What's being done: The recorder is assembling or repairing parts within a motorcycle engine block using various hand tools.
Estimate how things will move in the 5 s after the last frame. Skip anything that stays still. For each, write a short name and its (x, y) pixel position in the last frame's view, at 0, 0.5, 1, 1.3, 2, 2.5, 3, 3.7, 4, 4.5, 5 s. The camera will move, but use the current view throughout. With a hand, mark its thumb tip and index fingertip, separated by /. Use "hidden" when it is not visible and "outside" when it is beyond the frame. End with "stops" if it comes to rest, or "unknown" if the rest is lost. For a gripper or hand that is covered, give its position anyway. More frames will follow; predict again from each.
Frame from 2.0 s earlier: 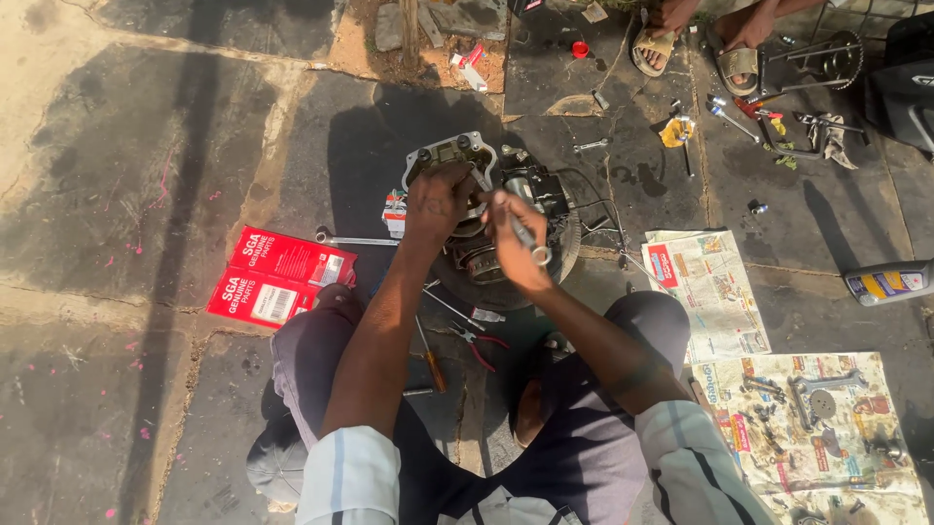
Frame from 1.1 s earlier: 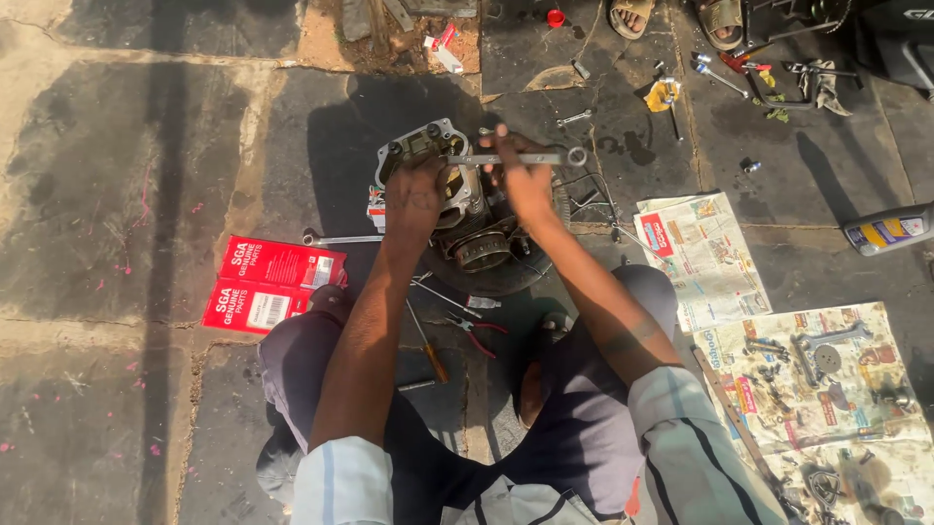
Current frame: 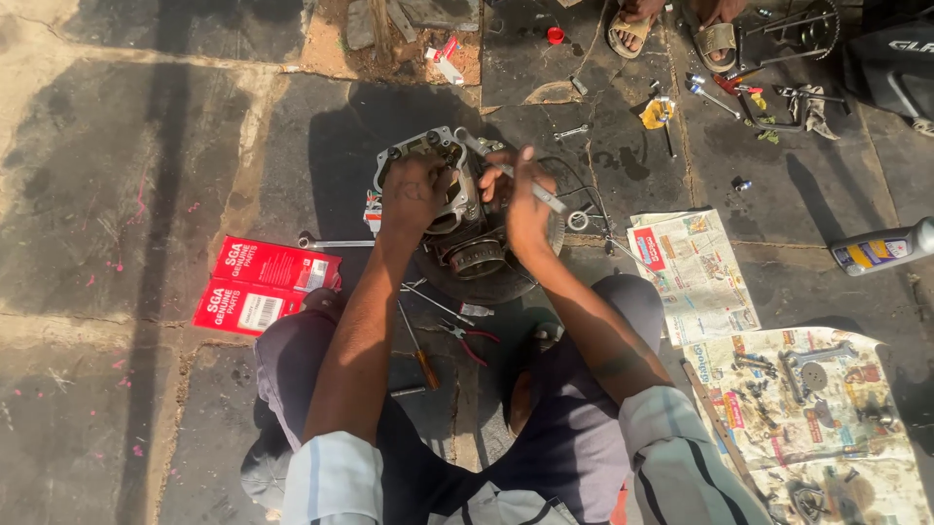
long silver ring spanner: (525, 181) (538, 162) (539, 163) (530, 133) (489, 117) (482, 126) (447, 132) (450, 119) (444, 121) (442, 118) (442, 131)
left hand: (448, 171)/(440, 160) (444, 173)/(442, 161) (445, 167)/(438, 157) (445, 166)/(431, 152) (445, 173)/(443, 161) (450, 188)/(450, 181) (449, 180)/(442, 167) (411, 191)/(403, 182) (416, 195)/(412, 179) (413, 173)/(411, 178) (408, 168)/(407, 177)
right hand: (525, 155)/(487, 165) (546, 131)/(508, 148) (544, 127)/(506, 147) (527, 97)/(495, 124) (481, 86)/(464, 112) (457, 122)/(450, 125) (448, 148)/(445, 148) (433, 149)/(452, 136) (432, 149)/(445, 137) (426, 147)/(442, 132) (437, 144)/(441, 139)

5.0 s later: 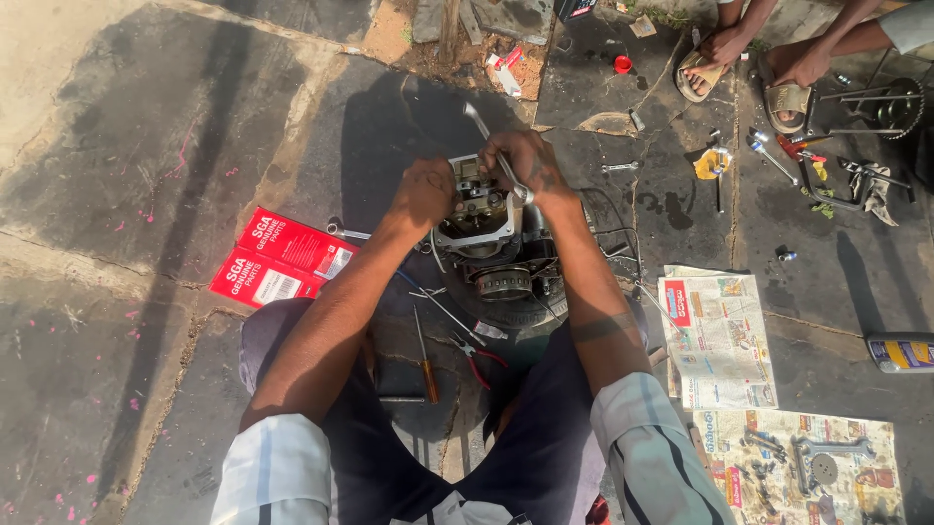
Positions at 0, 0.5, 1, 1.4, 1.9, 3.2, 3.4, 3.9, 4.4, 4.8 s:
long silver ring spanner: (496, 153) (500, 145) (502, 147) (499, 144) (512, 149) (508, 144) (512, 144) stops
left hand: (453, 182)/(450, 191) (457, 192)/(454, 193) (464, 193)/(451, 187) (454, 187)/(455, 183) (458, 187)/(460, 192) (452, 198)/(456, 195) (459, 196)/(456, 187) (459, 197)/(455, 188) (458, 186)/(456, 187) (468, 163)/(455, 158)

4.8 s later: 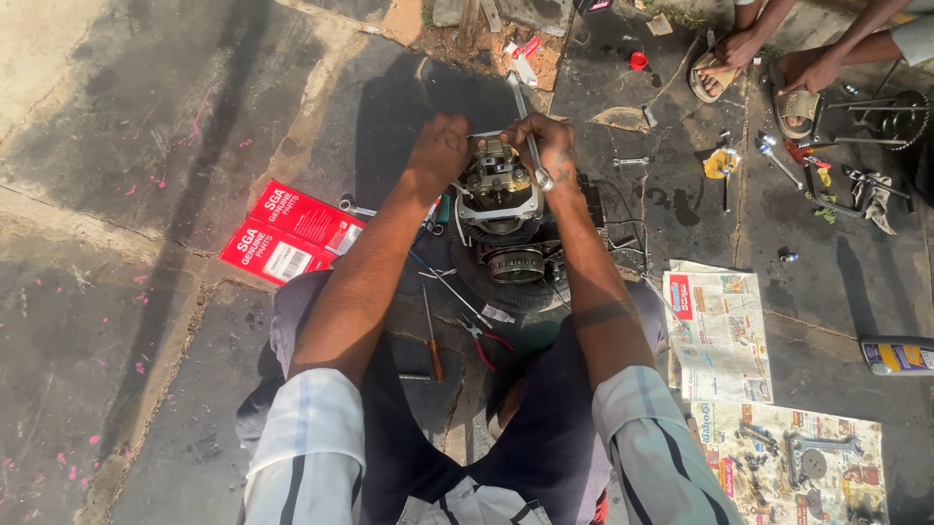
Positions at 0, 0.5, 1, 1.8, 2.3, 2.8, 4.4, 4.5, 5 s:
long silver ring spanner: (528, 133) (524, 137) (523, 150) (527, 144) (526, 145) (526, 144) (531, 115) (531, 116) (476, 207)
left hand: (481, 142)/(468, 137) (471, 137)/(462, 127) (465, 133)/(467, 132) (466, 122)/(470, 129) (475, 130)/(471, 129) (465, 117)/(468, 126) (464, 142)/(459, 142) (465, 142)/(458, 143) (473, 146)/(463, 150)
right hand: (514, 135)/(516, 139) (511, 139)/(512, 145) (520, 151)/(516, 161) (524, 165)/(519, 158) (519, 166)/(518, 161) (516, 160)/(518, 160) (546, 93)/(564, 82) (547, 93)/(572, 79) (468, 249)/(488, 229)

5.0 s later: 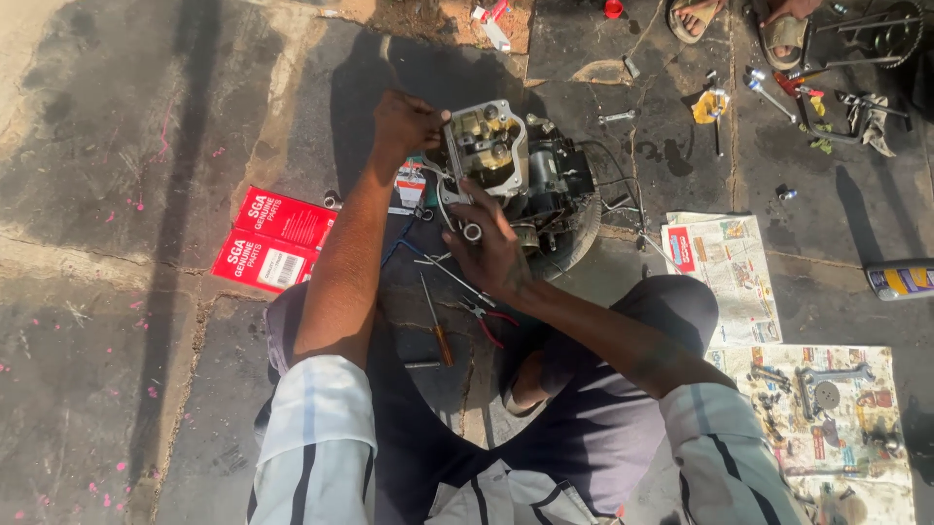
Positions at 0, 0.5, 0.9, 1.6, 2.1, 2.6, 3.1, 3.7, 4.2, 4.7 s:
long silver ring spanner: (458, 175) (471, 151) (482, 144) (430, 124) (388, 157) stops
blue T-handle socket wrench: (442, 268) (442, 268) (431, 221) (422, 248) (587, 126) outside outside (406, 21) (394, 118) (356, 93)
left hand: (447, 111)/(436, 117) (444, 98)/(431, 95) (487, 127)/(449, 95) (423, 130)/(442, 88) (455, 166)/(453, 139) (474, 134)/(465, 125) (445, 139)/(440, 127) (455, 140)/(447, 135) (453, 78)/(454, 91) (440, 65)/(444, 61)
right hand: (454, 222)/(470, 197) (448, 296)/(439, 276) (461, 269)/(462, 244) (432, 291)/(434, 284) (581, 89)/(588, 25) outside outside (350, 41)/(337, 41) (425, 66)/(411, 48) (393, 74)/(393, 47)

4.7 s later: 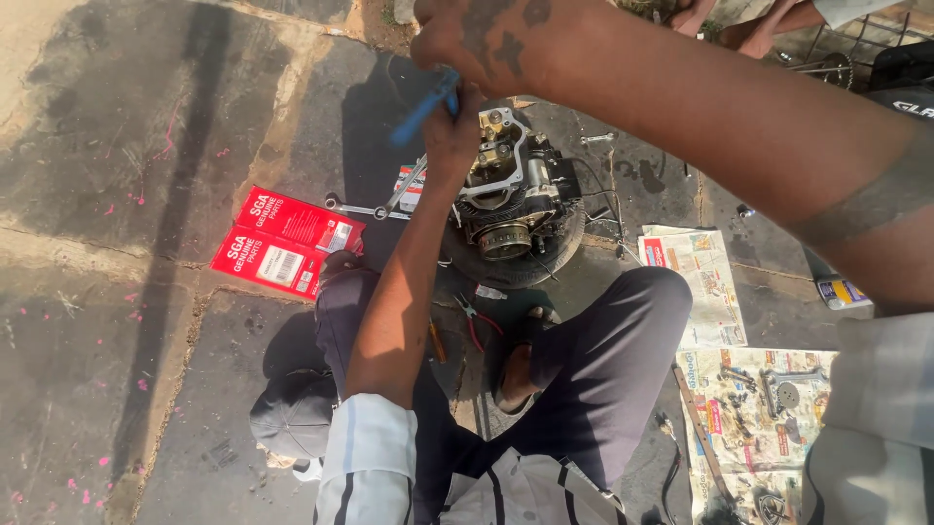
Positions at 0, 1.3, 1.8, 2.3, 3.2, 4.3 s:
blue T-handle socket wrench: (445, 99) (442, 108) (418, 88) (433, 112) (448, 113) (502, 90)
left hand: (469, 92)/(472, 90) (480, 98)/(474, 113) (443, 69)/(446, 101) (465, 95)/(468, 107) (459, 110)/(462, 124) (522, 141)/(509, 145)
right hand: (449, 92)/(451, 70) (461, 89)/(453, 79) (451, 65)/(469, 47) (427, 99)/(454, 66) (460, 89)/(408, 85) (448, 108)/(478, 87)

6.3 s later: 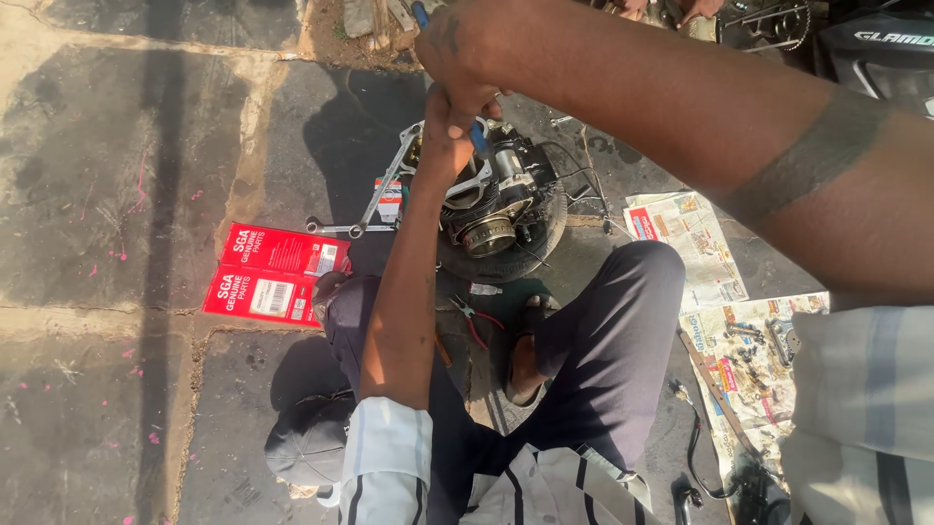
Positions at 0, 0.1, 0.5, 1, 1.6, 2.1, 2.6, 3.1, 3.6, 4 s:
blue T-handle socket wrench: (461, 102) (452, 88) (463, 100) (450, 115) (444, 102) (444, 117) (403, 110) (458, 109) (445, 93) (470, 97)
left hand: (481, 85)/(487, 86) (479, 85)/(493, 86) (493, 94)/(503, 100) (483, 93)/(491, 94) (479, 95)/(482, 94) (466, 115)/(474, 109) (436, 130)/(428, 118) (389, 99)/(401, 96) (419, 64)/(408, 40) (454, 198)/(436, 171)

